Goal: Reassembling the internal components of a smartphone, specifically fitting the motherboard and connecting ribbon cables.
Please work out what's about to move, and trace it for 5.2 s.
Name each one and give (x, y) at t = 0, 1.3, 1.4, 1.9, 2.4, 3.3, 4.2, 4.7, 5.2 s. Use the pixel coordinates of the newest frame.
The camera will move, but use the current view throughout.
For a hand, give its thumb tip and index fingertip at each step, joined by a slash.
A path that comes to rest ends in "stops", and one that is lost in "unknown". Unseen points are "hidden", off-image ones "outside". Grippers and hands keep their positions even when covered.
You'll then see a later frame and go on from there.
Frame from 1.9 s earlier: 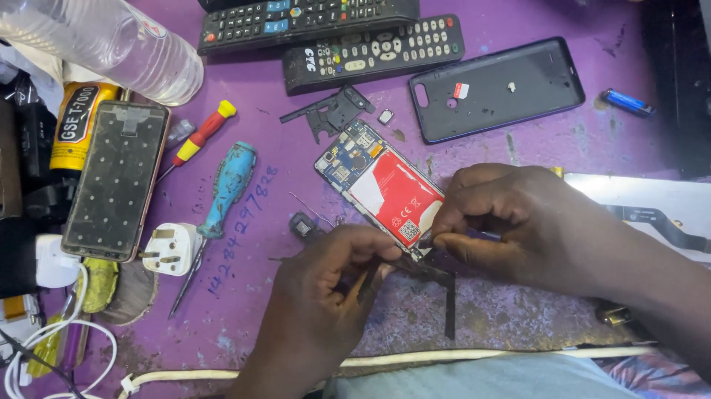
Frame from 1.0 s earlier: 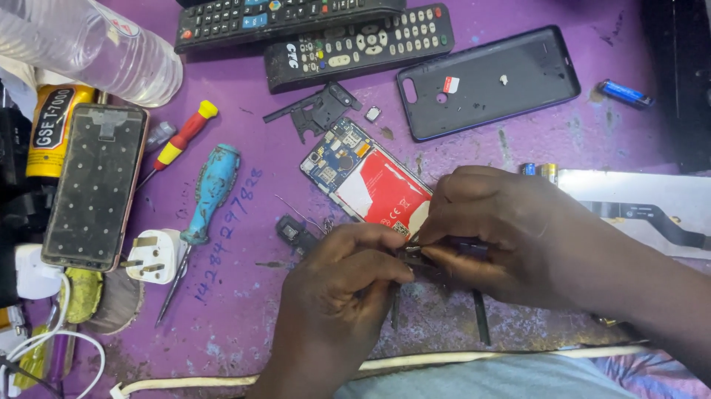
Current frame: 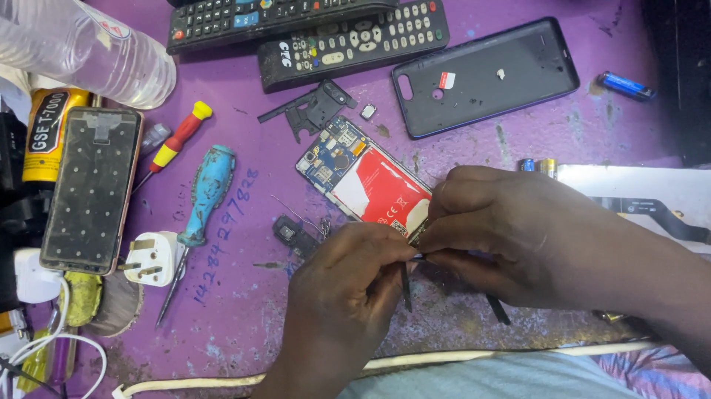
left hand: (397, 262)/(410, 252) (394, 263)/(414, 258) (393, 263)/(415, 260) (391, 261)/(414, 261) (399, 261)/(406, 262) (401, 262)/(408, 279) stops
right hand: (425, 268)/(412, 257) (436, 261)/(426, 260) (436, 259)/(426, 262) (434, 256)/(420, 254) (436, 260)/(414, 260) (437, 260)/(420, 270) (429, 261)/(417, 261) (426, 263)/(418, 260) (442, 255)/(411, 258)

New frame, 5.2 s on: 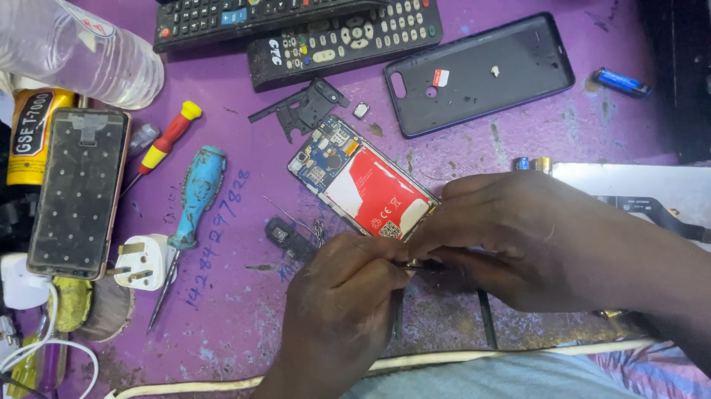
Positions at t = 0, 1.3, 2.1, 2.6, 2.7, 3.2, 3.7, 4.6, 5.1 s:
black U-shaped plastic phone frame piece: (442, 273) (440, 276) (440, 273) (444, 260) (444, 257) (444, 268) (443, 271) (440, 273) (437, 272)
left hand: (388, 261)/(402, 282) (390, 264)/(402, 284) (397, 264)/(406, 284) (398, 265)/(405, 287) (398, 264)/(404, 287) (406, 264)/(406, 283) (405, 265)/(408, 285) (397, 263)/(410, 278) (404, 256)/(413, 255)
right hand: (437, 256)/(406, 260) (469, 261)/(400, 271) (433, 270)/(405, 264) (463, 224)/(435, 232) (474, 220)/(451, 223) (464, 291)/(434, 251) (438, 278)/(426, 254) (435, 274)/(431, 264) (433, 274)/(431, 261)

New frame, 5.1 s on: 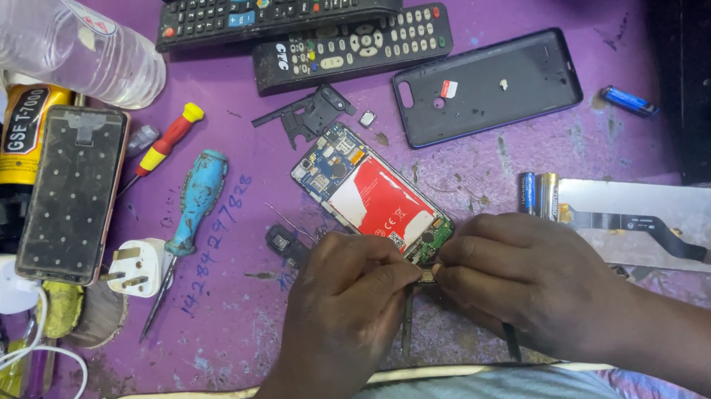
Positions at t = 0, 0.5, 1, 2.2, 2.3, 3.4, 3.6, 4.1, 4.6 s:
black U-shaped plastic phone frame piece: (442, 287) (441, 287) (440, 287) (438, 287) (437, 287) (437, 260) (431, 261) (409, 275) (411, 262)
left hand: (408, 268)/(418, 269) (411, 271)/(424, 270) (403, 270)/(419, 270) (405, 278)/(418, 272) (406, 279)/(414, 276) (400, 289)/(393, 280) (400, 289)/(388, 281) (405, 282)/(391, 282) (408, 276)/(388, 284)
right hand: (439, 290)/(437, 276) (438, 290)/(438, 280) (433, 292)/(429, 275) (431, 295)/(430, 278) (431, 294)/(430, 280) (459, 292)/(466, 215) (454, 276)/(451, 263) (415, 316)/(395, 301) (418, 307)/(394, 288)

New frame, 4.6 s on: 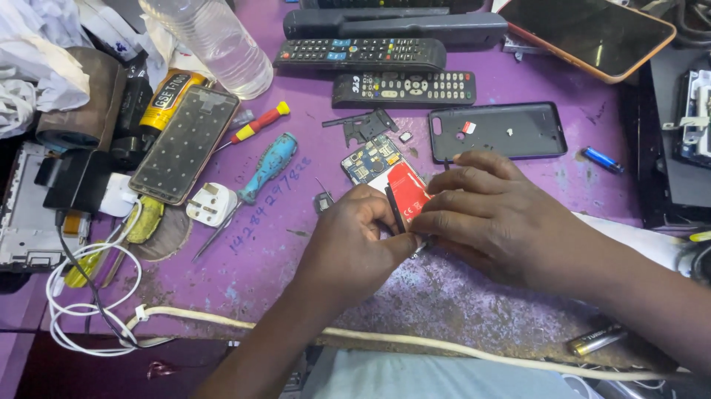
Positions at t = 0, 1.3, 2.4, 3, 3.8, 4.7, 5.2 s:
opened smartphone with red battery: (394, 186) (394, 186) (405, 205) (408, 209) (416, 193) (386, 170) (378, 177)
black U-shaped plastic phone frame piece: (422, 227) (529, 198) (531, 190) stops
left hand: (418, 239)/(402, 241) (367, 259)/(389, 218) (375, 189)/(418, 197) (377, 201)/(413, 199) (368, 188)/(430, 113) (391, 236)/(429, 125) (393, 235)/(396, 144)
right hand: (424, 243)/(410, 226) (521, 206)/(514, 184) (438, 249)/(432, 210) (440, 234)/(437, 203) (464, 213)/(449, 193) (470, 194)/(460, 163) (452, 198)/(456, 198)

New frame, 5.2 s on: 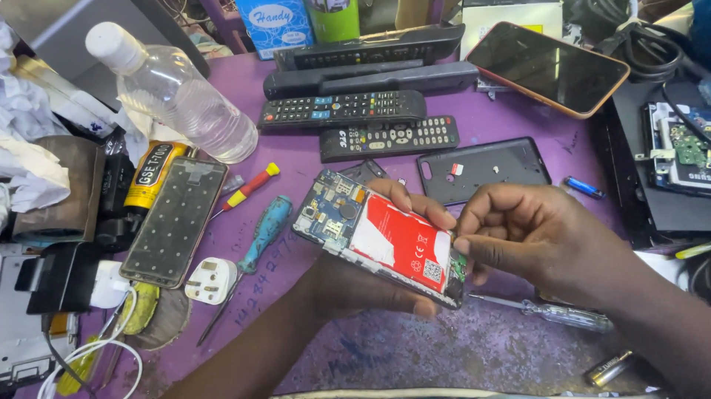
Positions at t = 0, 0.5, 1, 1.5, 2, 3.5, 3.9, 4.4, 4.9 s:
opened smartphone with red battery: (383, 235) (376, 236) (361, 236) (355, 251) (345, 282) (351, 309) (349, 317) (349, 322) (351, 326)
left hand: (418, 313)/(405, 215) (408, 306)/(400, 210) (408, 308)/(390, 213) (356, 242)/(397, 232) (353, 291)/(402, 269) (389, 324)/(437, 280) (396, 317)/(443, 287) (407, 313)/(442, 294) (405, 311)/(439, 299)
right hand: (460, 250)/(463, 249) (475, 250)/(468, 239) (476, 275)/(464, 245) (474, 296)/(456, 262) (478, 299)/(464, 273) (483, 313)/(463, 297) (476, 306)/(460, 299) (458, 309)/(458, 309) (457, 304)/(457, 303)

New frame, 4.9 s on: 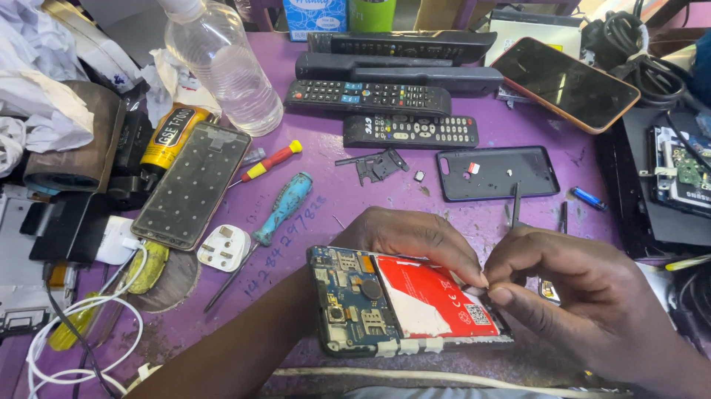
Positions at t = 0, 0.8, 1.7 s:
opened smartphone with red battery: (402, 299) (401, 253) (415, 231)
left hand: (453, 291)/(482, 283) (455, 281)/(461, 258) (445, 275)/(442, 241)
right hand: (494, 291)/(491, 292) (458, 287)/(441, 275) (462, 248)/(457, 248)

